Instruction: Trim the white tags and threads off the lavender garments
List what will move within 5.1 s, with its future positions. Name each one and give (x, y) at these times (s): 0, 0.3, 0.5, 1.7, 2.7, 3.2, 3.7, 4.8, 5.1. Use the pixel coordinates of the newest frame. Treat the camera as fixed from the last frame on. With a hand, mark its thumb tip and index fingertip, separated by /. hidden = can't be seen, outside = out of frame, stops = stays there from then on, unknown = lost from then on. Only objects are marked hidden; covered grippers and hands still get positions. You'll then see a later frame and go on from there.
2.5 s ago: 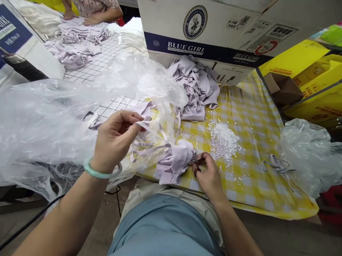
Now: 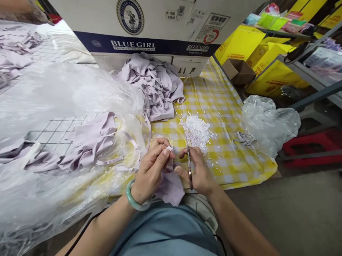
metal scissors: (189, 162) (191, 169) (191, 171) (201, 168) (177, 162) (186, 157) (172, 152) (186, 174) (186, 173)
lavender garment: (170, 183) (179, 179) (181, 180) (175, 159) (165, 174) (167, 173) (166, 178) (177, 179) (178, 179)
left hand: (168, 149)/(174, 159) (182, 156)/(183, 168) (182, 156)/(185, 168) (198, 155)/(202, 167) (152, 176)/(156, 176) (154, 169)/(153, 172) (150, 168)/(152, 180) (180, 157)/(186, 169) (182, 158)/(188, 168)
right hand: (174, 167)/(180, 158) (178, 177)/(192, 174) (179, 179)/(196, 178) (193, 167)/(204, 177) (172, 164)/(174, 157) (181, 160)/(182, 154) (162, 159)/(162, 156) (172, 180)/(187, 178) (175, 178)/(188, 178)

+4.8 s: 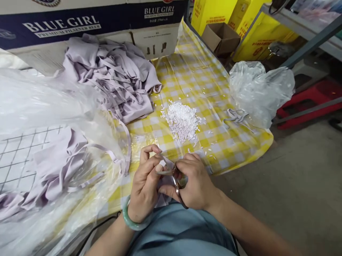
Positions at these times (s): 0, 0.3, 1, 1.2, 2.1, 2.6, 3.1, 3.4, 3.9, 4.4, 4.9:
metal scissors: (174, 176) (174, 176) (175, 174) (178, 172) (204, 170) (153, 128) (138, 94) (129, 75) (145, 111) (159, 145) (172, 177)
lavender garment: (164, 186) (165, 187) (164, 191) (166, 190) (162, 179) (143, 139) (106, 66) stops
lavender garment: (56, 164) (56, 164) (56, 164) (56, 164) (56, 164) (56, 164) (56, 164) (58, 159) (105, 173) (109, 180) (119, 174)
left hand: (159, 164)/(170, 175) (162, 163)/(173, 173) (164, 166)/(175, 172) (169, 164)/(177, 173) (160, 162)/(162, 170) (114, 138)/(120, 128) (127, 149)/(133, 149) (53, 164)/(50, 156) (142, 212)/(156, 206) (109, 210)/(115, 208) (119, 195)/(131, 201)
right hand: (158, 190)/(176, 181) (161, 186)/(178, 180) (175, 179)/(185, 183) (177, 176)/(187, 182) (185, 177)/(193, 160) (137, 137)/(141, 127) unknown

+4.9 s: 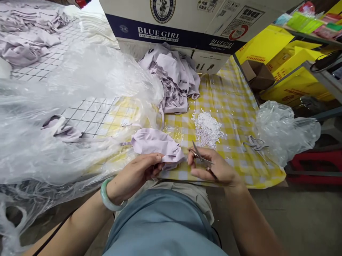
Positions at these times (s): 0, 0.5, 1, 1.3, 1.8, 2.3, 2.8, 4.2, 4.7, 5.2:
metal scissors: (202, 161) (192, 138) (198, 150) (181, 166) (206, 164) (207, 163) (207, 163) (171, 143) (204, 172) (203, 173)
lavender garment: (157, 146) (160, 140) (159, 144) (154, 142) (163, 143) (165, 143) (166, 142) (163, 160) (175, 161) (177, 166)
left hand: (164, 156)/(166, 165) (163, 155)/(171, 165) (177, 158)/(181, 169) (186, 141)/(189, 152) (204, 149)/(205, 159) (204, 151)/(204, 162) (206, 154)/(209, 161) (151, 147)/(153, 148) (156, 145)/(169, 140) (142, 140)/(147, 139)
right hand: (186, 167)/(188, 160) (185, 138)/(187, 136) (184, 154)/(187, 152) (172, 161)/(176, 157) (192, 168)/(203, 166) (195, 168)/(209, 170) (197, 166)/(211, 171) (165, 147)/(168, 142) (195, 172)/(197, 172) (203, 174)/(200, 168)

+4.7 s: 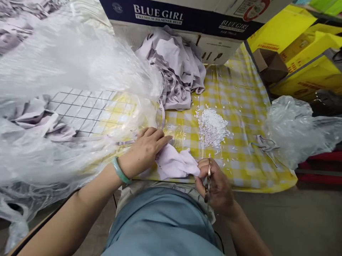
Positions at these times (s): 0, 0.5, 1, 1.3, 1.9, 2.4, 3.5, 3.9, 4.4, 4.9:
metal scissors: (208, 178) (207, 177) (227, 170) (211, 149) (190, 147) (209, 157) (207, 163) (205, 163) (210, 163) (228, 170)
lavender garment: (176, 163) (179, 168) (186, 169) (181, 169) (162, 165) (180, 171) (190, 172) (191, 173) (194, 173) (188, 172)
left hand: (156, 145)/(171, 140) (139, 141)/(146, 139) (183, 155)/(181, 161) (181, 159)/(178, 165) (171, 124)/(174, 138) (198, 140)/(202, 152) (206, 149)/(208, 160) (208, 150)/(210, 162) (215, 151)/(215, 163) (206, 150)/(203, 160)
right hand: (198, 176)/(201, 179) (206, 178)/(203, 172) (204, 171)/(206, 163) (192, 158)/(193, 154) (169, 147)/(172, 142) (189, 157)/(195, 149) (194, 169)/(209, 171) (193, 166)/(207, 170) (201, 163)/(213, 173) (209, 169)/(217, 164)

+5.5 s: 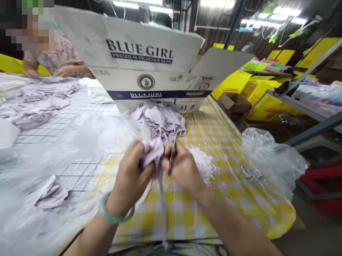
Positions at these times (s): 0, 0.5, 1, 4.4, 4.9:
metal scissors: (172, 155) (183, 131) (174, 194) (184, 208) (184, 208)
lavender garment: (154, 154) (153, 115) stops
white and lavender fabric strip: (48, 191) (48, 191) (77, 189) (58, 206) (258, 171)
left hand: (148, 157)/(151, 157) (132, 184)/(135, 189) (88, 179)/(97, 170) (86, 221)/(108, 198) unknown
right hand: (160, 160)/(164, 153) (170, 133)/(178, 127) (174, 199)/(175, 189) (106, 176)/(115, 171) (257, 163)/(254, 164)

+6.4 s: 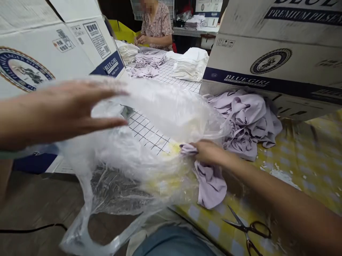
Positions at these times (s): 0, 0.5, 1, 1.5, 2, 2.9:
bunch of lavender garments: (206, 174) (252, 138) (295, 166) hidden outside (204, 161)
large clear plastic bag: (136, 146) (151, 140) (141, 127) (148, 153) (144, 159) (137, 134)
left hand: (122, 125)/(126, 97) (159, 88)/(155, 51) (148, 48)/outside (245, 170)/(277, 135) (174, 132)/(168, 133) (178, 134)/(172, 138)
right hand: (196, 153)/(191, 149) (245, 119)/(241, 104) (289, 149)/(287, 125) unknown

